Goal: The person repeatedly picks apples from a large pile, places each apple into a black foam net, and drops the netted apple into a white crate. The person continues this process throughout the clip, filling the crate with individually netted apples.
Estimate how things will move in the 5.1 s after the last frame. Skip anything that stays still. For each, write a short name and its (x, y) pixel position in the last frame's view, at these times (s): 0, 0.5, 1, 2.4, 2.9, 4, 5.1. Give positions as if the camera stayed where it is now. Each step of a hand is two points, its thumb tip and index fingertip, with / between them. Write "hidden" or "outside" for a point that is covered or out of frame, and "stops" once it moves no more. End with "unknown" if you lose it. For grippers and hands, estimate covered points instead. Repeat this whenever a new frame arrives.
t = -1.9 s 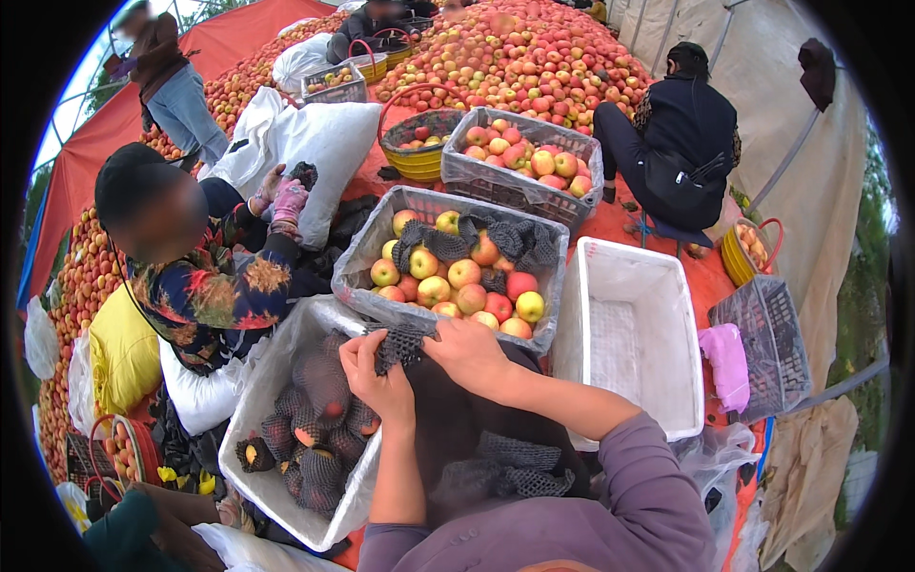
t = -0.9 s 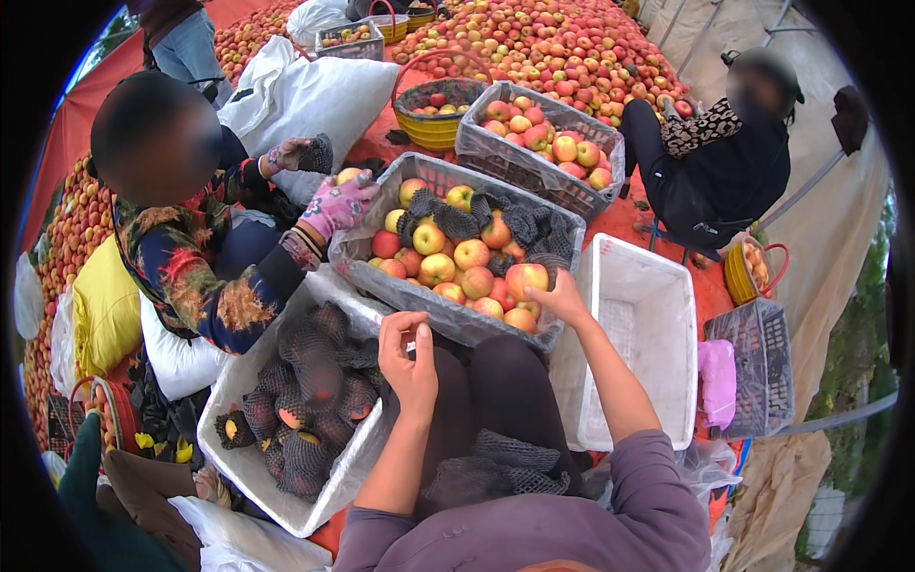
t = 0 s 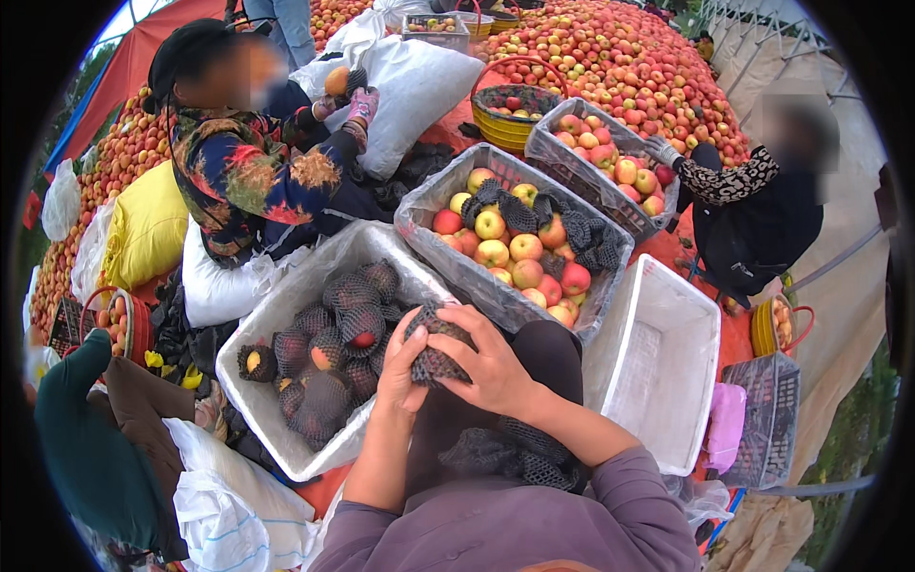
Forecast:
black foam net: (437, 345) (271, 351) (272, 378) (272, 378) (272, 378) (272, 378) hidden
red-yellow apple: (440, 347) (270, 352) (272, 379) (272, 379) (272, 379) (272, 379) hidden
black foam net: (553, 265) (556, 260) (532, 290) (590, 242) (597, 277) (497, 341) (282, 371)
red-yellow apple: hidden hidden hidden hidden hidden (544, 352) (282, 373)
left hand: (408, 329)/(411, 302) (286, 350)/(268, 337) (530, 300)/(523, 278) (538, 322)/(542, 314) (542, 325)/(545, 322) (492, 336)/(520, 319) (295, 378)/(257, 350)
right hand: (452, 373)/(444, 332) (561, 262)/(567, 259) (537, 295)/(535, 284) (598, 244)/(600, 235) (562, 279)/(585, 276) (592, 351)/(530, 314) (540, 224)/(540, 214)

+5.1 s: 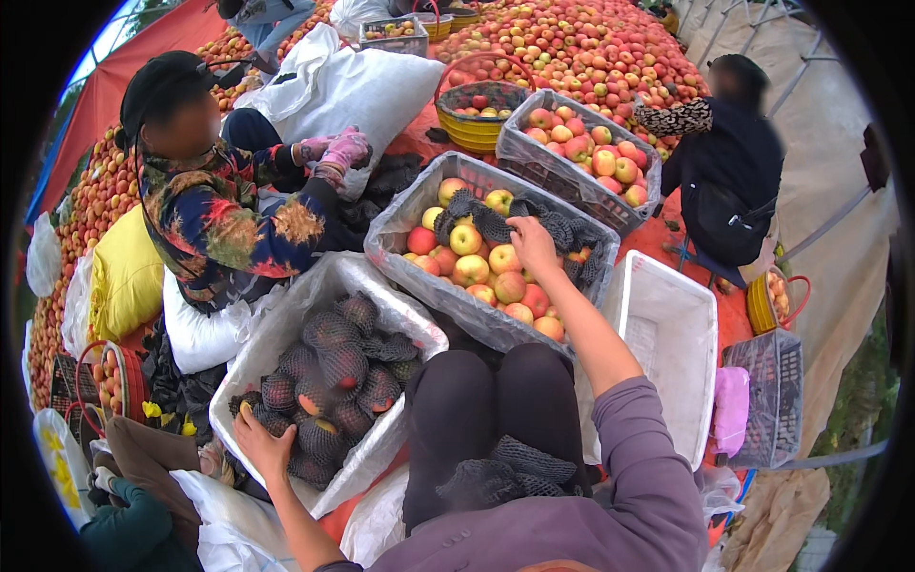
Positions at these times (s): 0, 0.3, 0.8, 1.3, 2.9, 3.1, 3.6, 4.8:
black foam net: (492, 225) (476, 224) (476, 326) (487, 308) (446, 350) (424, 378) (254, 393) (241, 393)
red apple: hidden hidden hidden hidden (476, 360) (425, 378) (254, 394) (241, 394)
black foam net: hidden hidden hidden hidden hidden hidden (521, 209) (483, 305)
left hand: (286, 428)/(243, 406) (379, 346)/(375, 331) (476, 316)/(463, 303) (487, 348)/(477, 348) (453, 358)/(431, 363) (408, 369)/(404, 336) (268, 398)/(239, 383) (478, 335)/(479, 295)
right hand: (510, 233)/(509, 222) (491, 224)/(493, 214) (486, 316)/(481, 324) (507, 327)/(501, 322) (491, 364)/(476, 320) (437, 386)/(426, 351) (518, 226)/(514, 222) (491, 316)/(473, 294)

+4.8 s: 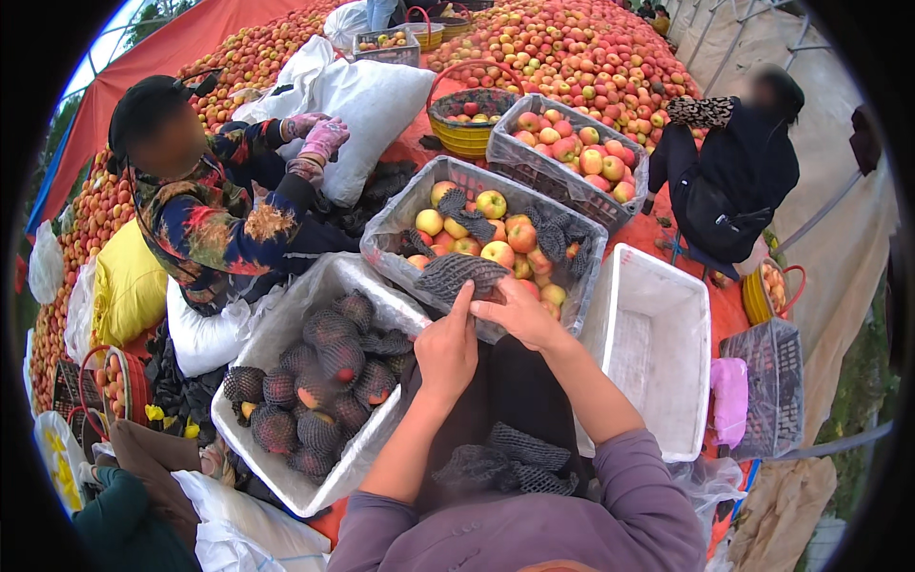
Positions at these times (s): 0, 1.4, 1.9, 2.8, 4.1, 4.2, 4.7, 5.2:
black foam net: (460, 276) (439, 303) (285, 348) (278, 342) stops
yellowish apple: hidden (441, 304) (285, 349) (278, 344) stops
black foam net: hidden hidden (547, 237) (482, 311) (453, 299) (460, 285) (508, 224) (480, 297)
left hand: (468, 322)/(467, 283) (423, 340)/(395, 314) (293, 344)/(262, 334) (458, 312)/(451, 307) (461, 353)/(456, 331) (468, 346)/(459, 324) (468, 328)/(459, 306) (466, 312)/(481, 304)
right hand: (478, 302)/(462, 282) (438, 330)/(445, 275) (557, 244)/(556, 235) (496, 283)/(490, 273) (478, 311)/(458, 286) (492, 284)/(468, 254) (513, 253)/(513, 228) (552, 329)/(503, 275)

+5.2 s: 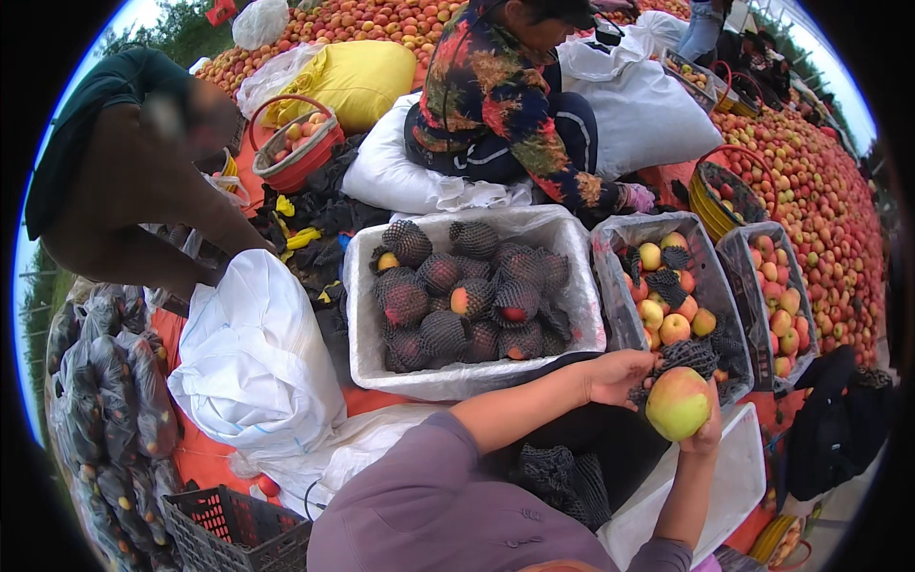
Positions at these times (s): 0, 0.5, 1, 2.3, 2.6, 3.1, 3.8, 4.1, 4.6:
black foam net: (683, 360) (639, 356) (479, 237) (490, 261) stops
green-yellow apple: (678, 403) (641, 360) (479, 238) (490, 262) stops
black foam net: hidden hidden hidden (632, 345) (591, 324) (609, 320) (679, 327) (675, 358) (623, 341)
pale orange apple: hidden hidden hidden hidden hidden hidden hidden (683, 333) (650, 371)
left hand: (653, 358)/(663, 361) (605, 360)/(609, 322) (505, 275)/(503, 241) (629, 356)/(633, 334) (610, 335)/(610, 327) (623, 362)/(635, 349) (652, 376)/(660, 365) (634, 320)/(637, 308) (619, 353)/(610, 349)
right hand: (702, 426)/(693, 355) (611, 377)/(649, 337) (674, 359)/(685, 353) (659, 374)/(681, 355) (638, 364)/(652, 357) (640, 360)/(637, 357) (656, 344)/(675, 324) (695, 340)/(689, 321) (662, 391)/(667, 338)

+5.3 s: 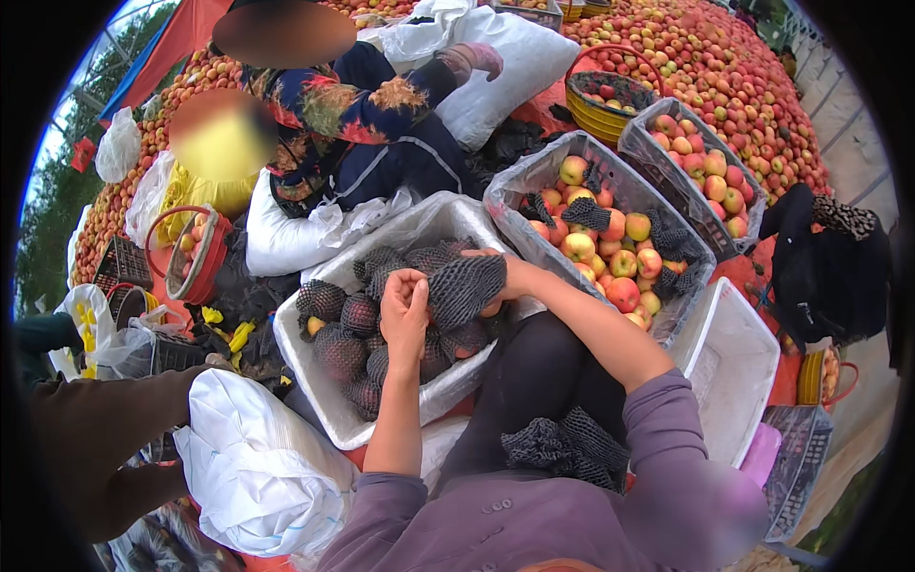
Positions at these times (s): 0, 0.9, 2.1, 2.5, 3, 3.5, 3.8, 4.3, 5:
black foam net: hidden hidden (636, 241) (597, 302) (627, 302) (593, 315) (626, 303) (304, 356) (319, 317)
large red apple: hidden hidden hidden hidden (666, 319) (615, 359) (627, 315) (305, 359) (318, 321)
black foam net: hidden hidden hidden hidden (709, 328) (709, 328) (709, 328) (678, 315) (600, 307)
left hand: (422, 283)/(423, 279) (493, 276)/(488, 266) (577, 302)/(575, 270) (577, 300)/(581, 279) (613, 296)/(631, 298) (556, 323)/(549, 327) (563, 328)/(539, 295) (327, 356)/(282, 347) (423, 322)/(419, 293)
right hand: (480, 281)/(471, 254) (511, 308)/(515, 293) (606, 266)/(624, 235) (610, 297)/(618, 282) (697, 345)/(669, 284) (634, 384)/(629, 302) (588, 341)/(646, 291) (691, 331)/(696, 302) (617, 298)/(630, 290)

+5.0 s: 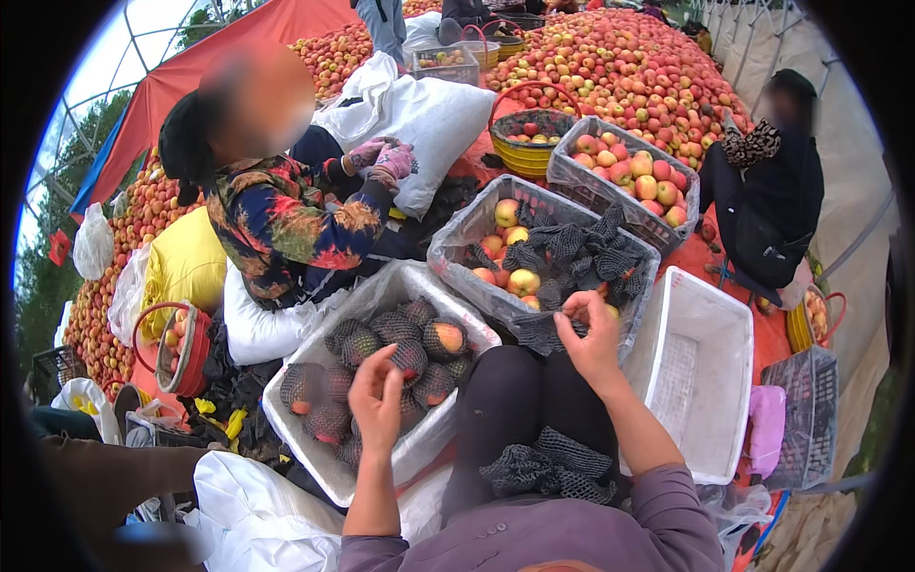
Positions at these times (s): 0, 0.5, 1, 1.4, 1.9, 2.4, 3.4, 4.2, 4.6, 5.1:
black foam net: (543, 330) (516, 356) (510, 356) (541, 257) (541, 267) (560, 259) (502, 395) (530, 351) (509, 381) (331, 395)
red-yellow apple: hidden hidden hidden hidden hidden (535, 271) (540, 399) (536, 380) (508, 383) (328, 398)
left hand: (391, 373)/(384, 349) (518, 375)/(501, 341) (504, 374)/(509, 342) (532, 371)/(529, 346) (539, 370)/(543, 364) (536, 357)/(540, 355) (495, 359)/(516, 349) (477, 380)/(465, 403) (469, 392)/(477, 363) (333, 392)/(301, 385)
right hand: (563, 319)/(573, 309) (514, 380)/(516, 365) (525, 374)/(520, 372) (522, 293)/(525, 265) (525, 295)/(529, 271) (541, 276)/(556, 261) (583, 416)/(531, 350) (551, 405)/(539, 334) (513, 415)/(509, 393) (585, 328)/(589, 311)

